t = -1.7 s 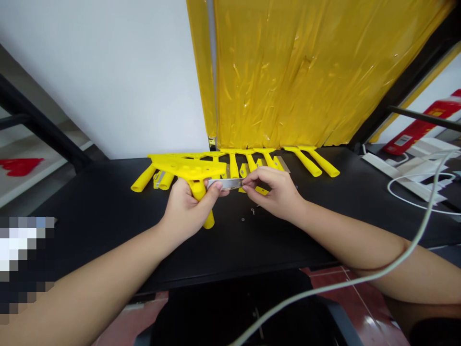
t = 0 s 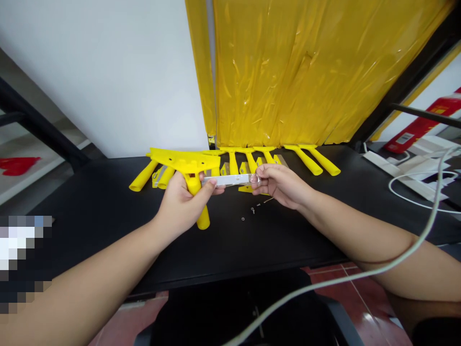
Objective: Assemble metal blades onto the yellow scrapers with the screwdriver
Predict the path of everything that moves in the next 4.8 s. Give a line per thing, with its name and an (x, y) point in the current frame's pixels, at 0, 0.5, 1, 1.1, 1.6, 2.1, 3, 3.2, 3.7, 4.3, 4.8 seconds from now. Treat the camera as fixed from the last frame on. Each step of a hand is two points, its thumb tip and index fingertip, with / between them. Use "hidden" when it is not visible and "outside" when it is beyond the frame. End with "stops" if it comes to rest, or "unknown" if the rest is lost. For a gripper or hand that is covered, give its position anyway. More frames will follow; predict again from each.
yellow scraper handle: (194, 184) (193, 184) (200, 187) (202, 188) (203, 189) (200, 188) (200, 189) (201, 190) (206, 200) (208, 203) (206, 194)
metal blade: (229, 180) (229, 178) (228, 183) (229, 184) (228, 184) (228, 181) (232, 182) (233, 186) (240, 185) (240, 189) (238, 189)
left hand: (223, 182)/(202, 183) (218, 180)/(201, 182) (222, 185)/(221, 189) (224, 186)/(224, 190) (228, 188)/(228, 189) (229, 183)/(212, 189) (229, 184)/(208, 186) (232, 187)/(224, 191) (226, 199)/(225, 197) (227, 203)/(229, 201) (235, 193)/(224, 198)
right hand: (255, 175)/(259, 177) (254, 174)/(263, 168) (246, 179)/(259, 173) (245, 180)/(259, 174) (242, 184)/(247, 178) (246, 182)/(244, 181) (245, 188)/(247, 172) (242, 189)/(245, 183) (243, 188)/(250, 184) (248, 189)/(254, 185) (249, 188)/(255, 185)

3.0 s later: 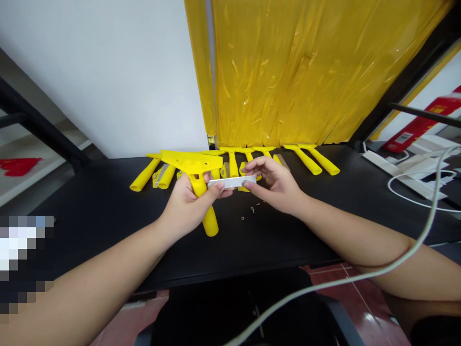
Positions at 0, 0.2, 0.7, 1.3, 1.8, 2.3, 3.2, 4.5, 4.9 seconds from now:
yellow scraper handle: (200, 187) (201, 189) (206, 199) (207, 202) (206, 192) (203, 190) (184, 221) (168, 241) (168, 241)
metal blade: (232, 182) (233, 185) (240, 184) (239, 188) (237, 188) (235, 186) (251, 180) (229, 193) (223, 190)
thin screwdriver: (269, 199) (269, 199) (269, 199) (269, 199) (269, 199) (269, 199) (269, 199) (281, 193) (259, 184)
left hand: (229, 183)/(208, 185) (231, 186)/(224, 190) (226, 198)/(224, 196) (227, 202)/(228, 200) (235, 192)/(224, 197) (232, 188)/(213, 187) (210, 215)/(207, 214) (219, 204)/(214, 208) (225, 207)/(224, 192)
right hand: (244, 187)/(246, 171) (241, 189)/(244, 183) (243, 188)/(249, 184) (247, 188)/(254, 184) (248, 188)/(254, 184) (246, 187)/(251, 185) (261, 177)/(266, 173) (289, 197)/(287, 194) (266, 191)/(268, 191)

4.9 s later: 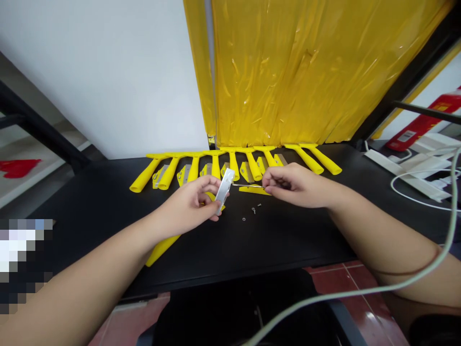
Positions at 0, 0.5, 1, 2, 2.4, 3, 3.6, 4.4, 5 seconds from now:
thin screwdriver: (261, 185) (260, 182) (258, 183) (255, 189) (255, 187) (255, 187) (256, 185) (245, 191) (241, 196)
left hand: (226, 208)/(225, 193) (226, 210)/(227, 186) (224, 210)/(230, 183) (226, 208)/(226, 185) (225, 210)/(228, 185) (224, 209)/(226, 187) (226, 209)/(228, 185) (227, 207)/(226, 180) (228, 206)/(227, 180)
right hand: (267, 192)/(270, 191) (263, 187)/(258, 186) (260, 187)/(259, 191) (253, 192)/(253, 196) (255, 192)/(254, 196) (250, 186)/(253, 194) (253, 187)/(256, 193) (250, 199)/(251, 205) (245, 206)/(239, 204)

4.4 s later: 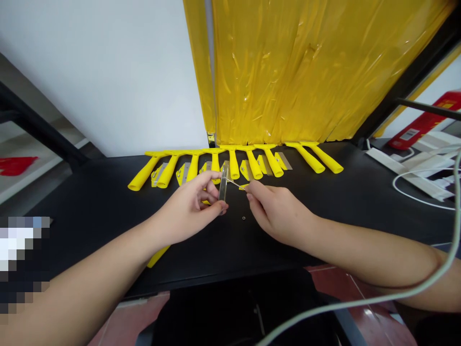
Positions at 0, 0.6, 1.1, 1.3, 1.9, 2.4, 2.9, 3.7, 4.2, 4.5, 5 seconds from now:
yellow scraper handle: (163, 251) (163, 251) (163, 251) (163, 251) (163, 251) (163, 251) (163, 251) (179, 227) (201, 217) (206, 214) (214, 209)
metal blade: (223, 187) (224, 187) (223, 188) (223, 188) (222, 189) (219, 187) (233, 192) (260, 181) (253, 178) (252, 192) (251, 198)
thin screwdriver: (246, 190) (241, 195) (243, 199) (244, 199) (244, 197) (285, 180) hidden hidden hidden hidden hidden
left hand: (226, 206)/(226, 179) (227, 205)/(227, 178) (228, 205)/(225, 179) (227, 205)/(225, 179) (226, 204)/(225, 181) (222, 196)/(222, 181) (225, 202)/(229, 198) (206, 201)/(200, 190) (209, 220)/(218, 207) (218, 217)/(228, 203) (224, 210)/(234, 200)
right hand: (251, 198)/(251, 204) (245, 205)/(239, 203) (241, 208)/(236, 205) (241, 206)/(237, 207) (245, 207)/(237, 201) (291, 183)/(292, 187) (257, 183)/(255, 172) (256, 171)/(261, 169) (250, 186)/(259, 180) (248, 195)/(248, 185) (243, 193)/(245, 189)

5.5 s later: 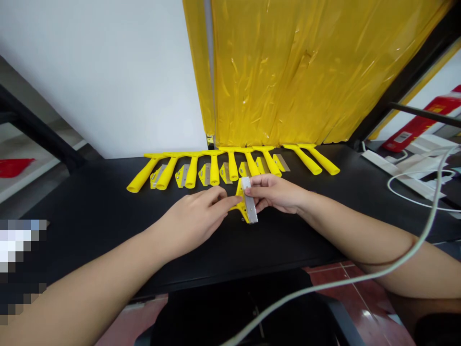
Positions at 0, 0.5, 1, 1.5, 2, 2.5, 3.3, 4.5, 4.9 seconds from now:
yellow scraper handle: (215, 211) (218, 209) (219, 208) (217, 199) (218, 200) (216, 207) (213, 212) (212, 208) (214, 206)
metal blade: (249, 200) (249, 205) (248, 204) (237, 195) (237, 196) (239, 199) (250, 214) (247, 180) (242, 188)
yellow plastic clamp plate: (255, 190) (255, 190) (255, 190) (255, 190) (254, 190) (262, 169) (277, 196) (282, 203) (282, 203)
left hand: (223, 211)/(240, 200) (220, 219)/(249, 208) (220, 219)/(248, 208) (215, 208)/(239, 198) (217, 209)/(239, 201) (219, 210)/(233, 200) (219, 214)/(230, 204) (219, 211)/(229, 200) (221, 208)/(231, 192)
right hand: (240, 194)/(244, 194) (240, 204)/(242, 200) (242, 205)/(245, 199) (262, 182)/(260, 183) (258, 194)/(253, 188) (263, 172)/(262, 167) (268, 184)/(265, 182) (247, 194)/(252, 189) (242, 203)/(246, 191)

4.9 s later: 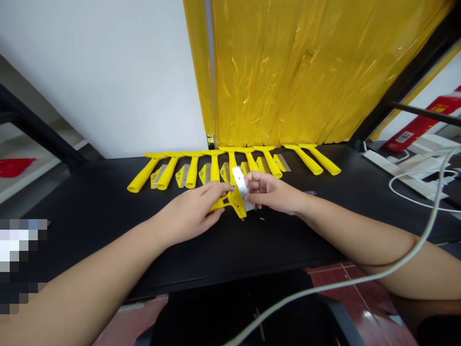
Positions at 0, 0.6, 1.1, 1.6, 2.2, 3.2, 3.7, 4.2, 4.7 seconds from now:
yellow scraper handle: (215, 206) (210, 203) (217, 213) (222, 208) (222, 206) (224, 209) (224, 209) (225, 212) (226, 213)
metal blade: (243, 188) (248, 189) (245, 205) (249, 207) (248, 201) (249, 205) (249, 201) (251, 207) (249, 205)
left hand: (221, 208)/(231, 192) (217, 205)/(218, 198) (224, 214)/(241, 203) (224, 217)/(244, 210) (224, 213)/(245, 208) (224, 219)/(249, 212) (225, 218)/(249, 211) (220, 220)/(251, 217) (219, 218)/(250, 217)
right hand: (243, 203)/(246, 191) (255, 184)/(254, 171) (243, 196)/(248, 184) (244, 198)/(251, 184) (241, 193)/(247, 187) (241, 194)/(249, 190) (240, 190)/(248, 191) (244, 196)/(248, 189) (242, 196)/(248, 185)

